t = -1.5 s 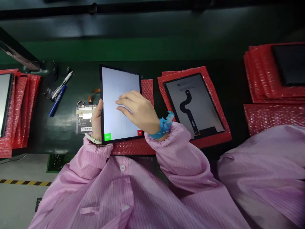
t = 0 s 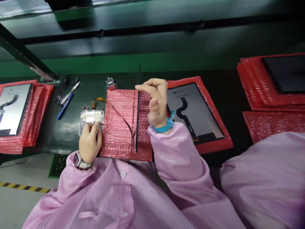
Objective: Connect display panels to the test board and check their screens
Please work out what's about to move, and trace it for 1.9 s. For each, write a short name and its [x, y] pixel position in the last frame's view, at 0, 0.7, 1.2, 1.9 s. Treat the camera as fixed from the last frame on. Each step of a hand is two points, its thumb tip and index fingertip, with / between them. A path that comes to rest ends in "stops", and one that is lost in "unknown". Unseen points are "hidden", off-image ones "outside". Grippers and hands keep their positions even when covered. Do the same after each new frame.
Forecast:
black-framed display panel: [138, 111] [142, 113] [144, 107] [130, 117]
left hand: [99, 129]/[102, 123] [101, 134]/[103, 126] [111, 139]/[113, 127] [109, 139]/[114, 130]
right hand: [154, 101]/[133, 88] [146, 101]/[145, 93] [164, 100]/[166, 90] [128, 103]/[130, 99]

